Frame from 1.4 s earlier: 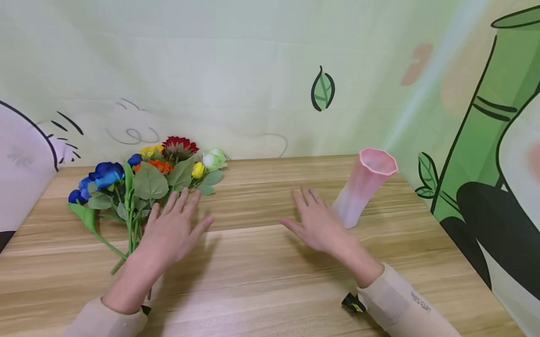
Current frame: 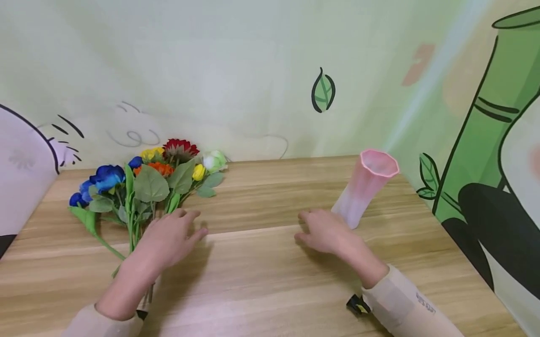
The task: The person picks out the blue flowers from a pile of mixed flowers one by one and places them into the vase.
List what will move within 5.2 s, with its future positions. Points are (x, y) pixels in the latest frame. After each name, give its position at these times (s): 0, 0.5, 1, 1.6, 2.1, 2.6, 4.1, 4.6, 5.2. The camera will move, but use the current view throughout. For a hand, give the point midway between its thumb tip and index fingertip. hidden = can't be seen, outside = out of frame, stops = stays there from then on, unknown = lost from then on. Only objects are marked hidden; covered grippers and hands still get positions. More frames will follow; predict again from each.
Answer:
left hand: (207, 216) (202, 212) (183, 207) (143, 212) (137, 219) (137, 220) (136, 223) (131, 222) (126, 212)

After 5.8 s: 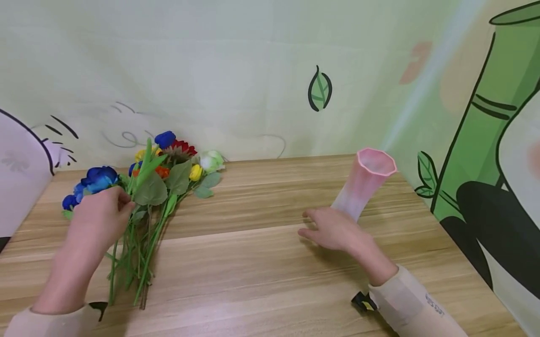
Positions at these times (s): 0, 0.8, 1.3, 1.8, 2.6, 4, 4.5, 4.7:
blue tulip with green stem: (138, 185) (162, 179) (181, 181) (192, 184) (213, 186) (244, 189) (252, 191) (252, 190)
left hand: (141, 202) (166, 194) (182, 195) (192, 195) (214, 197) (242, 205) (249, 206) (250, 206)
right hand: (296, 219) (288, 216) (284, 213) (283, 215) (268, 220) (253, 224) (248, 222) (247, 221)

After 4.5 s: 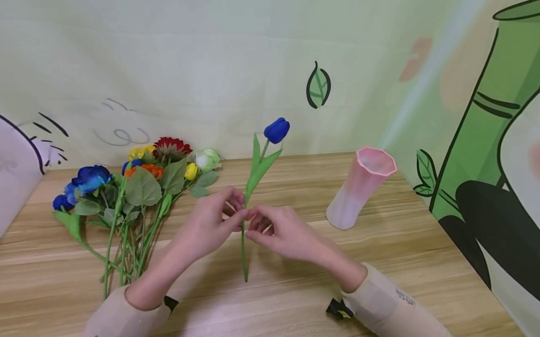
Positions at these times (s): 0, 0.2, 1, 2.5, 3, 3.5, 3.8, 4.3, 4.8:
blue tulip with green stem: (249, 191) (249, 190) (254, 189) (253, 192) (260, 191) (283, 177) (289, 169) (281, 166) (277, 173)
left hand: (246, 206) (247, 206) (252, 204) (253, 197) (253, 199) (252, 204) (248, 206) (243, 208) (238, 211)
right hand: (244, 223) (243, 222) (246, 222) (249, 218) (257, 216) (278, 199) (286, 192) (288, 184) (288, 181)

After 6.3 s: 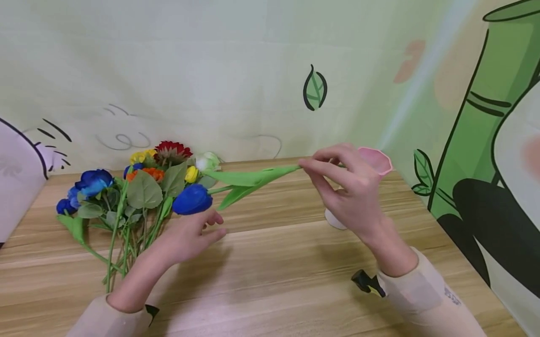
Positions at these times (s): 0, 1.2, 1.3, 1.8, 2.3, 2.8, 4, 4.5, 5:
blue tulip with green stem: (274, 174) (326, 137) (329, 133) (340, 122) (351, 113) (338, 132) (358, 147) (364, 149) (365, 154)
right hand: (298, 165) (326, 145) (328, 145) (335, 139) (343, 133) (340, 146) (340, 154) (343, 153) (344, 158)

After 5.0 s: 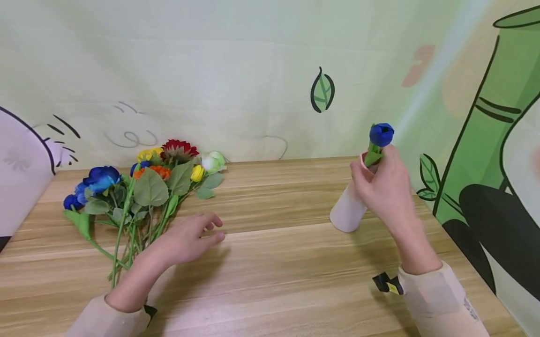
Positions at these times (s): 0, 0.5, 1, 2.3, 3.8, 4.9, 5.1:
right hand: (351, 160) (353, 161) (351, 159) (369, 150) (293, 206) stops

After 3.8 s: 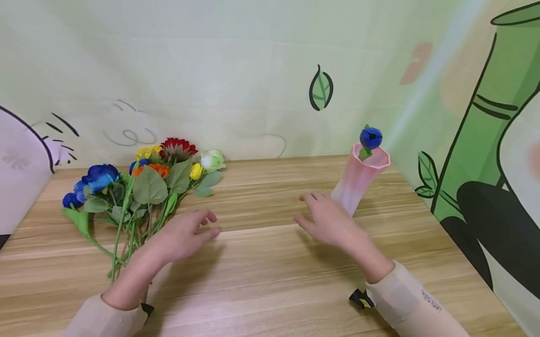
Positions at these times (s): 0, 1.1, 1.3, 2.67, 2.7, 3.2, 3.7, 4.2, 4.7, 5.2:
blue tulip with green stem: (127, 198) (127, 198) (127, 198) hidden hidden hidden (129, 200) (126, 198) (153, 197) (201, 199)
left hand: (220, 221) (172, 199) (159, 197) unknown
right hand: (292, 204) (293, 208) (292, 208) (293, 209) (293, 209) (293, 209) (295, 208) (295, 209) (288, 209) (279, 210)

